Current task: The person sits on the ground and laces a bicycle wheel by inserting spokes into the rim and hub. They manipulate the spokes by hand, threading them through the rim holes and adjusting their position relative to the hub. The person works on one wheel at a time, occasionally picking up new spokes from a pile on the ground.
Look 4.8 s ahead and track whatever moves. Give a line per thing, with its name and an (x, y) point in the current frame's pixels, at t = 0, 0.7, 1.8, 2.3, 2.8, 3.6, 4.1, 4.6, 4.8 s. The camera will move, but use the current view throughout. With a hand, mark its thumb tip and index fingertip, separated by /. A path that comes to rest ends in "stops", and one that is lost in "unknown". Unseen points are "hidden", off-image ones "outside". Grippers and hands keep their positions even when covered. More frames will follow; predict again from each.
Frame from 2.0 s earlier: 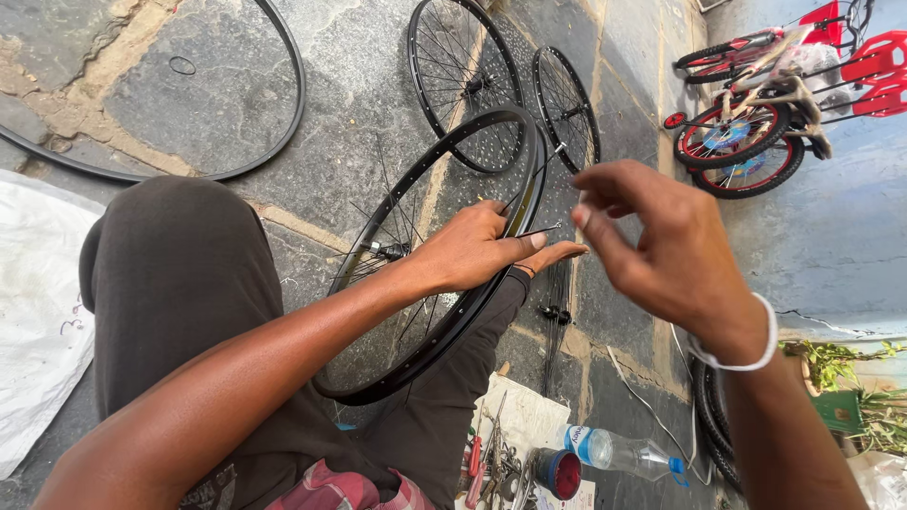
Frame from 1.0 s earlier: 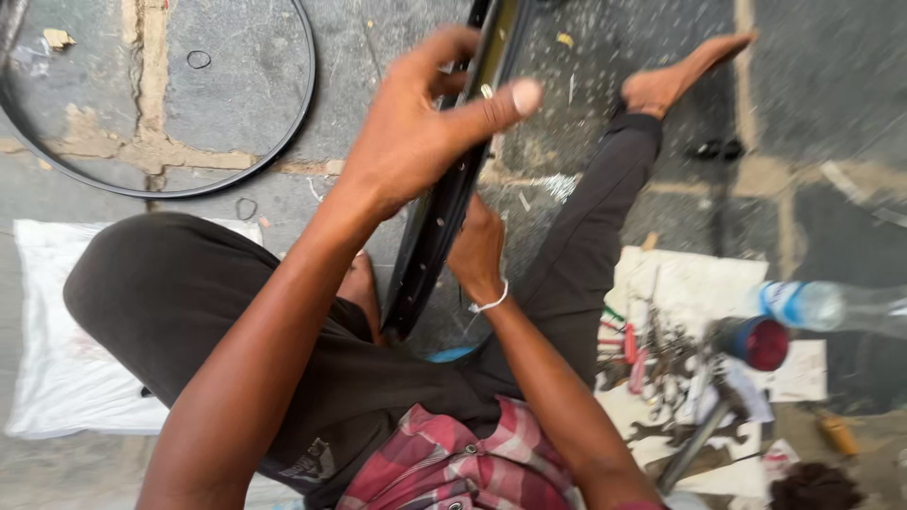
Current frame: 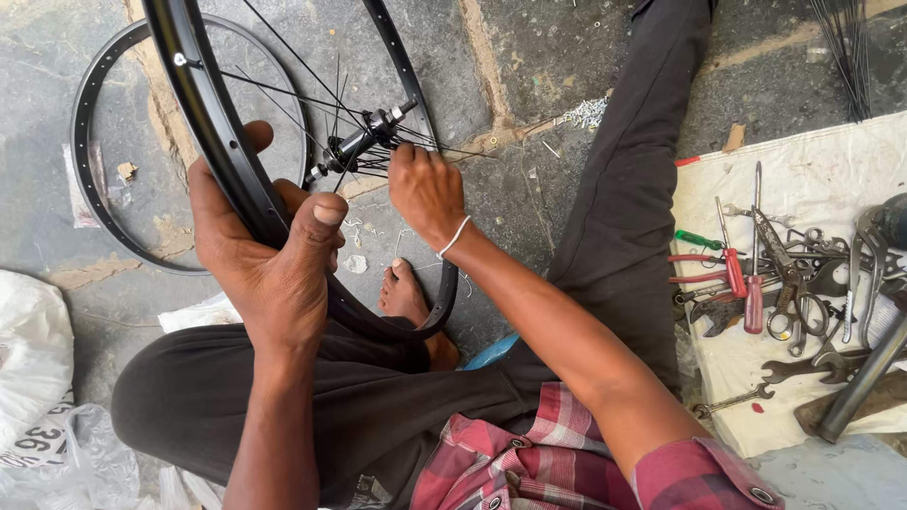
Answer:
black bicycle wheel, partly laced with hub and spokes: (323, 142) (316, 154) (288, 139) (299, 138) (288, 114) (268, 132) (255, 136) (263, 179) (255, 184)
left hand: (339, 191)/(270, 147) (330, 178)/(276, 139) (242, 171)/(257, 141) (157, 177)/(261, 144) (246, 165)/(268, 154) (316, 155)/(305, 138) (317, 156)/(304, 141) (319, 160)/(289, 110) (319, 165)/(280, 105)
right hand: (398, 155)/(408, 163) (397, 201)/(392, 193) (354, 172)/(343, 180) (360, 138)/(349, 143) (355, 151)/(341, 161) (531, 148)/(533, 129) (522, 119)/(528, 110) (221, 121)/(179, 107) (205, 120)/(141, 102)

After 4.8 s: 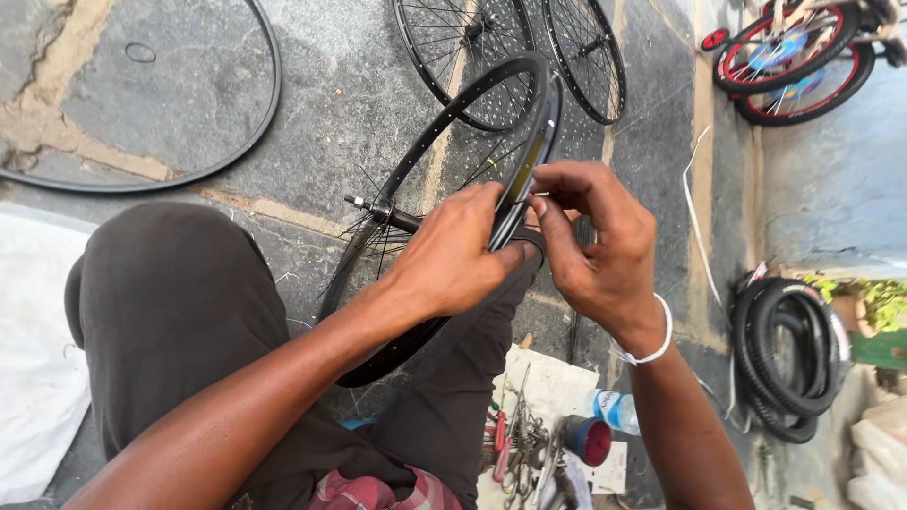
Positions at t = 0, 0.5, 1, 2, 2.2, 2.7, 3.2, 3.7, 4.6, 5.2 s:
black bicycle wheel, partly laced with hub and spokes: (442, 220) (421, 223) (419, 221) (473, 207) (467, 208) (468, 183) (453, 195) (418, 217) stops
left hand: (525, 250)/(512, 202) (525, 248)/(504, 213) (525, 247)/(499, 217) (478, 294)/(475, 248) (481, 268)/(475, 226) (480, 253)/(469, 212) (501, 249)/(489, 206) (492, 254)/(492, 210) (495, 260)/(502, 217) (498, 255)/(498, 217)
right hand: (537, 201)/(538, 177) (520, 203)/(564, 207) (511, 190)/(542, 186) (564, 138)/(558, 160) (508, 228)/(508, 235) (486, 297)/(491, 295) (542, 203)/(542, 197) (532, 207)/(525, 189) (504, 226)/(534, 207) (533, 193)/(568, 202)

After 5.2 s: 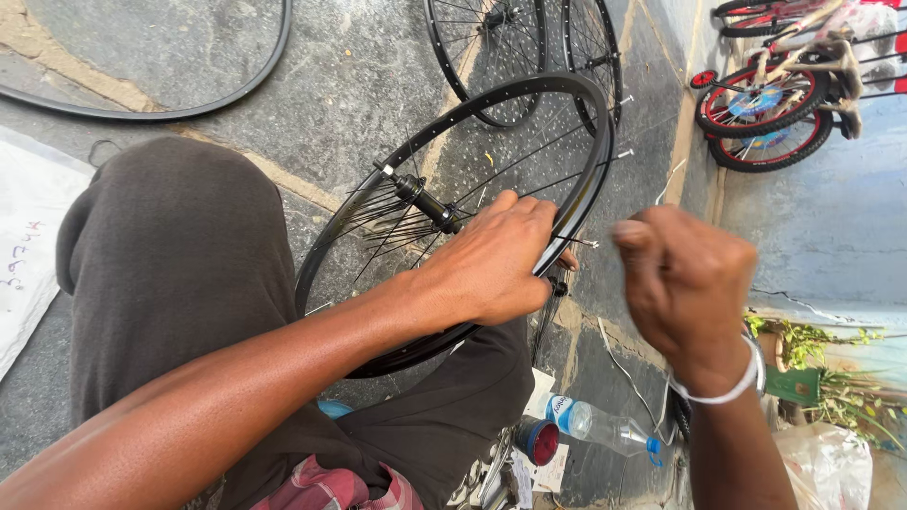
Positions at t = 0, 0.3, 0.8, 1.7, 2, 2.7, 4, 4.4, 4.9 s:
black bicycle wheel, partly laced with hub and spokes: (452, 224) (455, 225) (470, 217) (517, 172) (546, 191) (477, 169) (461, 187) (514, 192) (509, 219)
left hand: (533, 277)/(537, 237) (526, 279)/(533, 238) (522, 264)/(516, 214) (505, 261)/(486, 228) (516, 272)/(499, 244) (508, 266)/(489, 241) (523, 280)/(508, 249) (537, 284)/(528, 220) (523, 302)/(548, 220)
right hand: (599, 225)/(630, 240) (566, 230)/(607, 251) (328, 430)/(305, 419) (451, 254)/(444, 240) (482, 261)/(504, 231) (405, 207)/(412, 202) (423, 223)/(416, 229) (502, 248)/(480, 230) (503, 241)/(463, 218)

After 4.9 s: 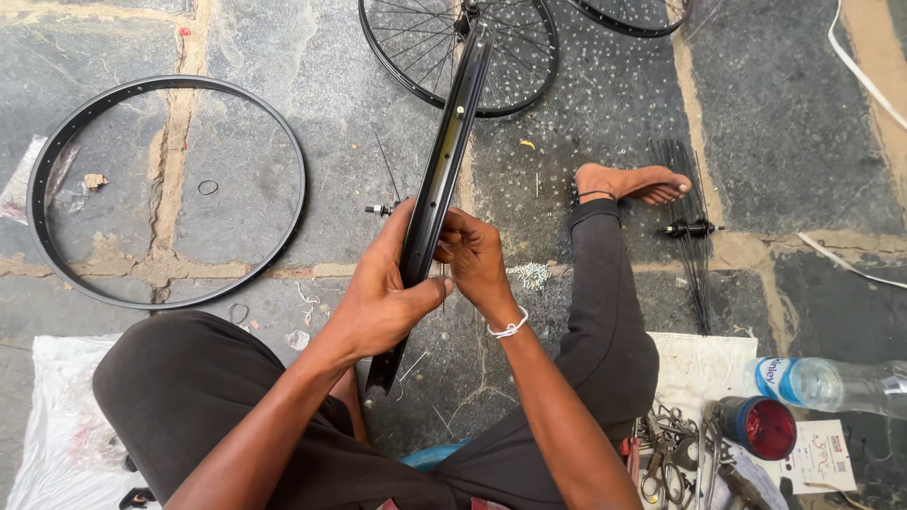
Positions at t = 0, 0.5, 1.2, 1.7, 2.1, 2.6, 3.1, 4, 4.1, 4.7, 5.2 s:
black bicycle wheel, partly laced with hub and spokes: (428, 213) (419, 204) (408, 220) (425, 225) (404, 235) (395, 247) (391, 245) (401, 241) (409, 240) (409, 231) (401, 218)
left hand: (448, 282)/(442, 199) (449, 274)/(431, 199) (422, 288)/(410, 248) (445, 283)/(437, 226) (449, 289)/(441, 241) (456, 291)/(445, 240) (455, 297)/(447, 246) (454, 280)/(441, 234) (450, 273)/(433, 235) (437, 339)/(407, 306) (440, 256)/(423, 219)
right hand: (447, 230)/(422, 226) (427, 231)/(420, 228) (548, 283)/(553, 279) (503, 242)/(494, 222) (432, 236)/(410, 221) (427, 242)/(419, 233) (420, 250)/(454, 233) (466, 198)/(477, 183) (521, 174)/(530, 175) (549, 284)/(559, 289) (550, 295)/(560, 297)

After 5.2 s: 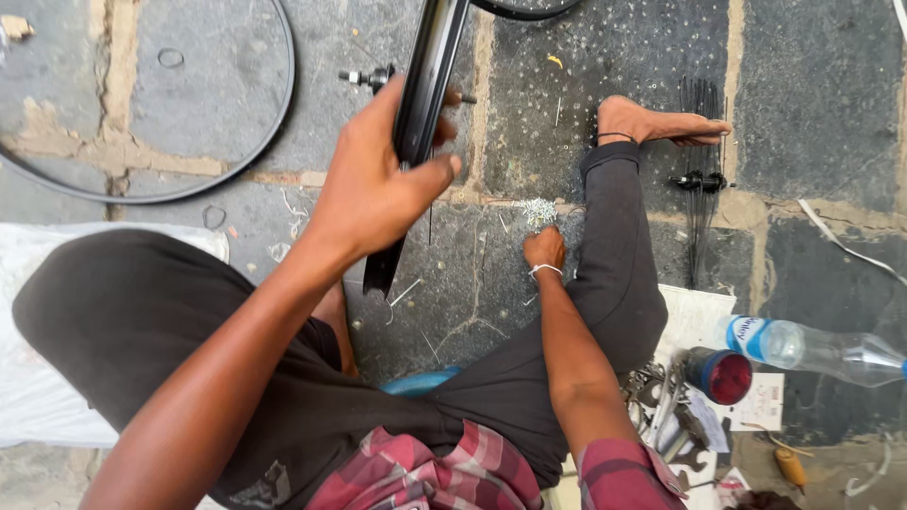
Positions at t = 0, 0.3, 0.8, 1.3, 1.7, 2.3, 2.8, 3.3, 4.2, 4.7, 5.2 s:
black bicycle wheel, partly laced with hub and spokes: (414, 106) (423, 94) (435, 100) (418, 98) (425, 94) (427, 99) (425, 111) (460, 97) (485, 83) (487, 92) (455, 108)
left hand: (456, 165)/(441, 113) (470, 155)/(453, 104) (500, 173)/(474, 95) (506, 182)/(479, 91) (507, 182)/(483, 89) (495, 177)/(488, 102) (445, 143)/(448, 139) (367, 153)/(357, 97) (374, 149)/(371, 95) (381, 149)/(371, 92) (420, 198)/(394, 190)
right hand: (535, 231)/(544, 235) (534, 210)/(532, 208) (508, 110)/(514, 77) (481, 106)/(477, 72) (485, 103)/(481, 75) (475, 121)/(483, 107) (474, 100)/(492, 110) (378, 151)/(327, 124) (374, 163)/(349, 125) (381, 153)/(342, 119) (446, 181)/(434, 184)

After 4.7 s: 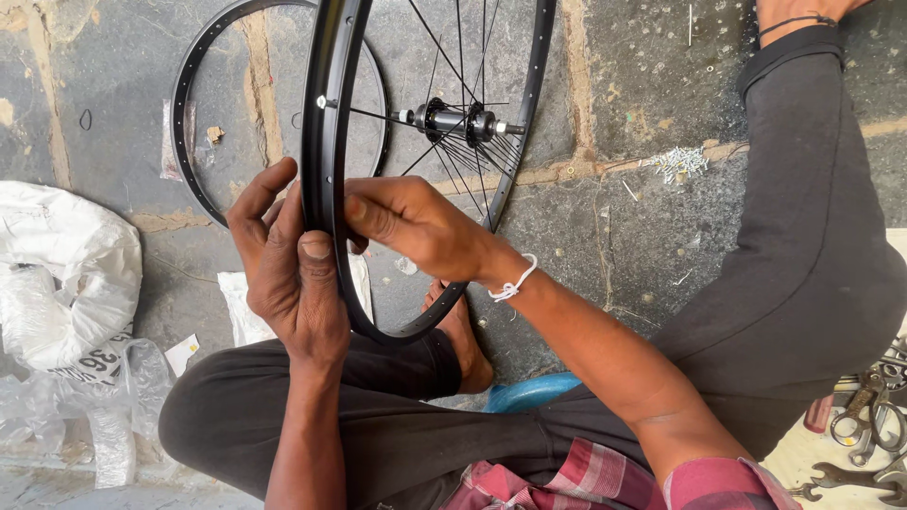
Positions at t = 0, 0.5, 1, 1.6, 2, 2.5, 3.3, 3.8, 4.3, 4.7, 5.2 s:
black bicycle wheel, partly laced with hub and spokes: (425, 125) (440, 133) (435, 114) (435, 134) (397, 130) (392, 142) (361, 167) (370, 165) (365, 162) (407, 175) (464, 144)
left hand: (315, 239)/(308, 186) (390, 255)/(383, 246) (462, 244)/(413, 223) (454, 265)/(438, 195) (432, 232)/(379, 206) (452, 230)/(414, 208) (457, 232)/(413, 188) (458, 216)/(423, 181) (445, 225)/(410, 189) (363, 213)/(368, 154) (360, 228)/(369, 176)
right hand: (347, 225)/(313, 208) (480, 193)/(474, 198) (494, 136)/(503, 137) (475, 199)/(452, 175) (614, 167)/(627, 158) (645, 161)/(648, 158) (405, 196)/(345, 122) (394, 204)/(382, 183) (401, 187)/(412, 175) (437, 185)/(414, 200) (397, 225)/(373, 227)

